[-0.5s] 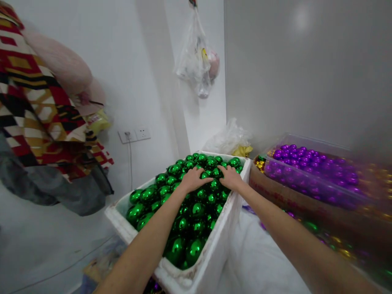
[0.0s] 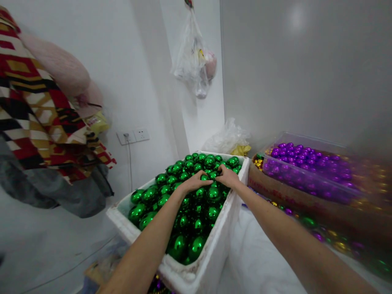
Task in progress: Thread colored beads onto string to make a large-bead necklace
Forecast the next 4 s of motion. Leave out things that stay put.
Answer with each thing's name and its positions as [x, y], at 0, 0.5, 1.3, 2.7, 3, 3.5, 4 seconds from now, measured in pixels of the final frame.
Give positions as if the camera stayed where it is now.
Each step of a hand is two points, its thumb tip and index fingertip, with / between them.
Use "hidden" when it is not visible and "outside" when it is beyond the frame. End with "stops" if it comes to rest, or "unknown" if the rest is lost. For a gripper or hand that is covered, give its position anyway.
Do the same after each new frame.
large green bead: hidden hidden [237, 197] hidden outside outside outside
large green bead: hidden hidden [220, 190] hidden outside outside outside
three large green beads: hidden hidden [201, 215] outside outside outside outside
left hand: [213, 181]/[209, 177] [219, 185]/[214, 179] [215, 197]/[219, 201] outside outside outside outside
right hand: [216, 177]/[218, 172] [215, 172]/[217, 169] [219, 180]/[216, 195] unknown

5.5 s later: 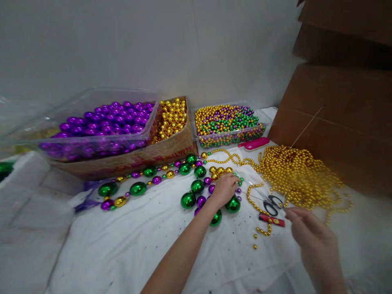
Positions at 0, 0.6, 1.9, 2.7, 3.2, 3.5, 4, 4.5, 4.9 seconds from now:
long beading needle with string: [269, 203] [257, 192] [250, 198] [248, 197] [238, 207] [238, 207] [232, 209] [231, 208] [225, 209]
small green bead: hidden [225, 187] [228, 192] [260, 205] [255, 215] [256, 217] [249, 217] [248, 217] [246, 223]
medium gold bead: hidden hidden hidden [213, 178] [206, 191] [205, 192] [207, 194] [206, 197] [206, 200]
left hand: [237, 185]/[241, 185] [224, 188]/[227, 185] [227, 193]/[226, 190] [218, 183]/[215, 174] [205, 190]/[205, 185] [204, 191]/[205, 186] [209, 197]/[206, 187] [210, 199]/[207, 190] [210, 199]/[209, 193]
right hand: [287, 213]/[286, 213] [284, 203]/[284, 204] [274, 206]/[272, 207] [264, 210]/[262, 213] [260, 221]/[260, 225] [261, 222]/[260, 225] [255, 221]/[254, 227] [251, 221]/[251, 227] [244, 222]/[242, 207]

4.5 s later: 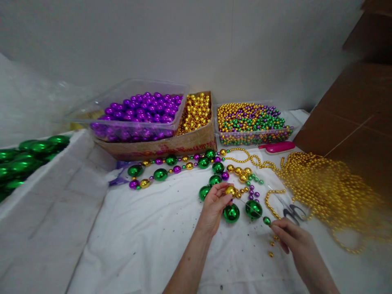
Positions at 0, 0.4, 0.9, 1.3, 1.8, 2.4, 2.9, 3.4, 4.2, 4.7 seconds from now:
large green bead: [254, 210] [254, 210] [254, 210] [254, 210] [254, 210] [254, 210] [254, 210] [254, 210] [255, 205] [229, 179]
long beading needle with string: [251, 208] [246, 208] [239, 206] [235, 197] [263, 195] [274, 199] [262, 205] [260, 207] [269, 203] [257, 215]
small green bead: [267, 220] [265, 227] [261, 236] [258, 243] stops
medium gold bead: [230, 192] [230, 195] [255, 233] [268, 230] stops
small purple bead: hidden hidden hidden hidden hidden hidden [237, 182] [234, 184] [278, 220] [269, 232]
left hand: [231, 195]/[228, 185] [232, 195]/[229, 189] [239, 197]/[244, 201] [231, 190]/[235, 193] [243, 188]/[246, 190] [248, 191]/[253, 194] [236, 183]/[237, 178] [234, 184]/[236, 180] [265, 208]/[258, 200] [227, 178]/[226, 177]
right hand: [271, 225]/[270, 231] [265, 225]/[262, 209] [260, 227]/[256, 212] [258, 216]/[258, 225] [278, 217]/[269, 213] [285, 217]/[277, 214] [285, 226]/[277, 226] [283, 231]/[277, 232] [284, 227]/[280, 229] [276, 239]/[272, 244]

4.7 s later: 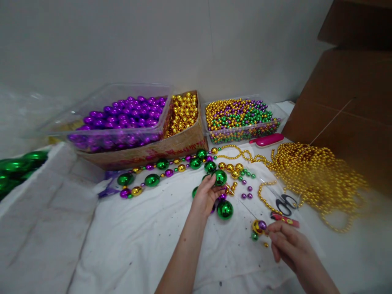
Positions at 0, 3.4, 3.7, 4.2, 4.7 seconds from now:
large green bead: [220, 177] [228, 199] [238, 211] [244, 214] [248, 221]
long beading needle with string: [250, 210] hidden [232, 200] [227, 203] [254, 187]
small purple bead: [262, 225] hidden [251, 222] hidden hidden
left hand: [218, 177]/[217, 176] [229, 202]/[225, 190] [227, 198]/[233, 197] [221, 199]/[226, 199] [233, 191]/[239, 193]

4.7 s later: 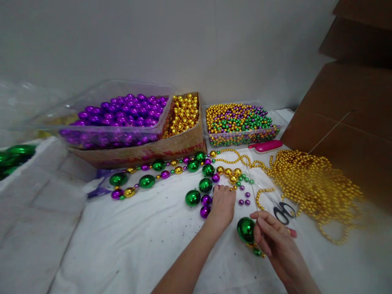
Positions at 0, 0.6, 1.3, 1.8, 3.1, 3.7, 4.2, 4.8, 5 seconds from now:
large green bead: [246, 229] [250, 246] [250, 249] [250, 250] [252, 231] [251, 232] [252, 245] [249, 250] [250, 250]
long beading needle with string: [254, 194] [233, 213] [230, 213] [229, 213] [252, 202] [244, 204] [226, 216] [222, 221] [223, 221]
small green bead: [257, 252] [256, 260] [255, 261] [255, 261] [256, 256] [256, 258] hidden hidden hidden
medium gold bead: hidden [241, 254] [241, 254] [241, 255] [245, 247] [244, 247] [241, 255] stops
small gold bead: hidden [214, 187] [213, 187] [210, 188] [258, 219] [255, 226] [245, 246] [244, 251] [245, 251]
medium purple bead: [216, 178] [216, 178] [216, 178] [216, 178] [216, 178] [220, 177] [199, 190] stops
left hand: [231, 197]/[236, 199] [214, 186]/[216, 184] [212, 187]/[214, 184] [210, 188]/[211, 184] [225, 194]/[229, 193] [222, 179]/[223, 173] [195, 183]/[204, 185] stops
right hand: [259, 217]/[251, 217] [252, 238]/[243, 232] [252, 241]/[242, 236] [251, 242]/[242, 237] [256, 222]/[253, 217] [254, 230]/[249, 224] [246, 248]/[240, 241] [246, 254]/[239, 246] [248, 255]/[240, 247]

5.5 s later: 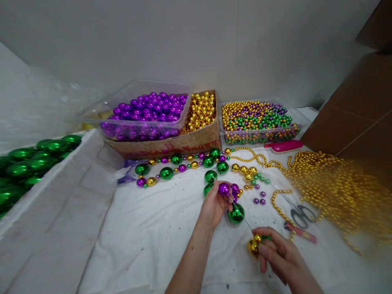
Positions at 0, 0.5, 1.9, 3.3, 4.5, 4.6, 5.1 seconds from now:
large green bead: [266, 239] [263, 240] [236, 275] [238, 253] [228, 239] stops
long beading needle with string: [241, 215] [241, 216] [172, 205] [224, 205] [206, 216] stops
medium gold bead: [254, 247] [252, 247] hidden [252, 270] hidden hidden hidden
small gold bead: [257, 238] [255, 238] [215, 266] [238, 239] hidden hidden hidden
medium purple bead: [224, 189] [224, 190] [133, 245] [205, 202] [199, 203] stops
left hand: [217, 180]/[230, 185] [215, 181]/[229, 183] [114, 252]/[172, 205] [200, 195]/[212, 195] [194, 196]/[205, 199] stops
right hand: [258, 241]/[252, 236] [258, 241]/[250, 234] outside/[213, 244] [244, 213]/[238, 208] [237, 237]/[218, 227] [234, 236]/[216, 226] [230, 237]/[214, 229]

